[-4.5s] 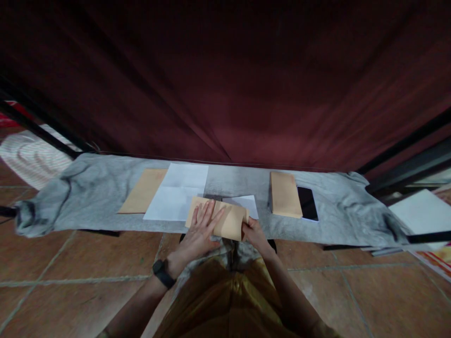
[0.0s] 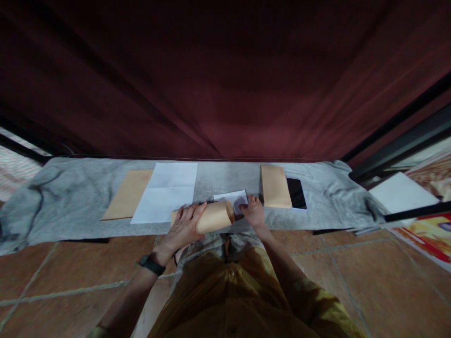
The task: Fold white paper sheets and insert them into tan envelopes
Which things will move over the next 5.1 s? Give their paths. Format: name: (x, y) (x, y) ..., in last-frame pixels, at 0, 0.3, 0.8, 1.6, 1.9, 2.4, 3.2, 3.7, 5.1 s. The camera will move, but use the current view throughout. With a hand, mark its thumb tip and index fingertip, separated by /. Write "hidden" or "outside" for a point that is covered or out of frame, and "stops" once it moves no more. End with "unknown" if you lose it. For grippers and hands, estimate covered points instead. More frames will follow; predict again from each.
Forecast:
tan envelope: (206, 218) (207, 219) (203, 217) (202, 216) (203, 216) (204, 216) (209, 218) (211, 216) (214, 200)
folded white paper: (232, 200) (231, 201) (243, 202) (247, 211) (245, 211) (240, 211) (236, 211) hidden hidden
left hand: (201, 233)/(205, 204) (201, 233)/(205, 205) (200, 231)/(201, 203) (200, 229)/(202, 202) (199, 230)/(203, 203) (201, 231)/(205, 203) (205, 233)/(211, 204) (204, 233)/(211, 204) (225, 219)/(219, 216)
right hand: (243, 206)/(247, 199) (243, 207)/(246, 202) (256, 205)/(255, 203) (261, 211)/(259, 217) (259, 210)/(257, 215) (251, 214)/(251, 220) (237, 217)/(237, 224) (234, 218)/(232, 223) (238, 213)/(238, 214)

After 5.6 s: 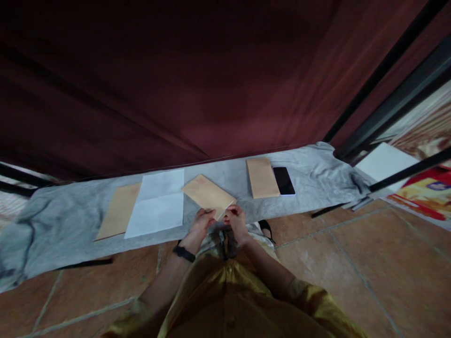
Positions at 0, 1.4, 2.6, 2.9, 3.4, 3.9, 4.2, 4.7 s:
left hand: (218, 211)/(213, 209) (213, 219)/(216, 214) (215, 212)/(214, 214) (215, 211)/(214, 213) (212, 213)/(215, 209) (220, 225)/(222, 212) (218, 229)/(219, 213) (219, 228)/(216, 214)
right hand: (226, 209)/(228, 209) (229, 211)/(225, 210) (225, 208)/(225, 208) (224, 207)/(226, 207) (227, 205)/(226, 206) (223, 209)/(220, 207) (216, 223)/(213, 212) (221, 223)/(220, 211)

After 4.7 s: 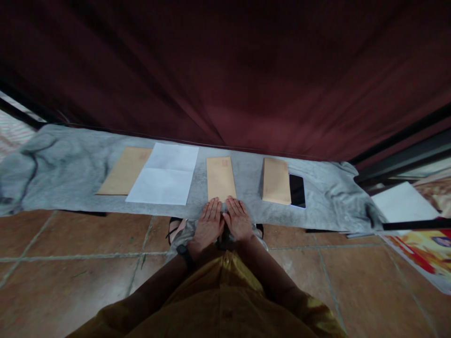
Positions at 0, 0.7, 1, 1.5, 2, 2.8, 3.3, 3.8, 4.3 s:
right hand: (224, 214)/(225, 202) (231, 211)/(232, 200) (220, 212)/(221, 199) (220, 214)/(225, 199) (227, 212)/(233, 198) (212, 211)/(214, 198) (215, 212)/(219, 197) (224, 214)/(229, 198) (230, 212)/(232, 199)

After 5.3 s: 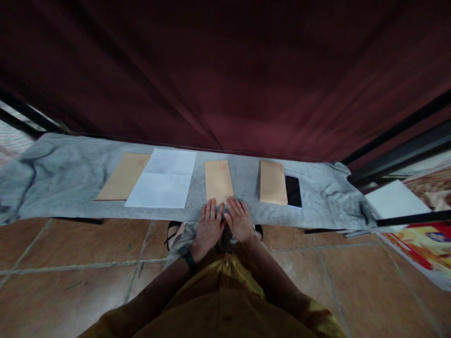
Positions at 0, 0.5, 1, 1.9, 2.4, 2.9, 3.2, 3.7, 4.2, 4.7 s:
left hand: (221, 220)/(222, 204) (221, 221)/(216, 204) (212, 211)/(211, 200) (222, 205)/(218, 201) (223, 209)/(220, 206) (221, 212)/(220, 209) (221, 209)/(220, 206) (218, 196)/(221, 203) (223, 203)/(222, 200) (220, 204)/(214, 202)
right hand: (226, 215)/(226, 202) (226, 214)/(226, 203) (230, 212)/(229, 202) (232, 202)/(236, 193) (225, 204)/(226, 206) (234, 200)/(233, 207) (238, 199)/(235, 205) (234, 202)/(229, 195) (232, 212)/(224, 200) (227, 217)/(221, 208)

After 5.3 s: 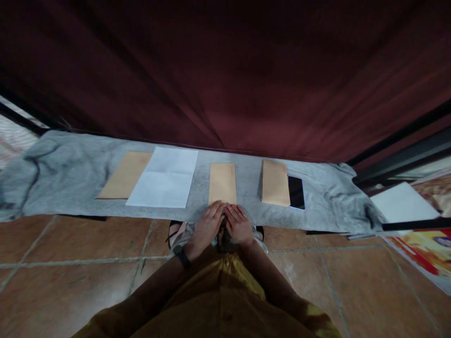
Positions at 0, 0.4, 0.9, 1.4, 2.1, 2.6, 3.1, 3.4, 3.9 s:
tan envelope: (223, 185) (223, 185) (222, 186) (222, 187) (222, 186) (223, 186) (272, 173) (276, 179) (276, 180)
left hand: (221, 217)/(224, 206) (221, 224)/(222, 210) (223, 220)/(228, 207) (224, 224)/(230, 211) (212, 215)/(212, 203) (213, 202)/(212, 198) (260, 190)/(261, 181) (264, 193)/(267, 187) (263, 193)/(263, 186)
right hand: (226, 220)/(222, 209) (231, 220)/(227, 209) (234, 221)/(230, 209) (226, 212)/(221, 202) (233, 208)/(233, 197) (236, 204)/(235, 198) (284, 194)/(283, 189) (291, 196)/(288, 193) (292, 200)/(287, 195)

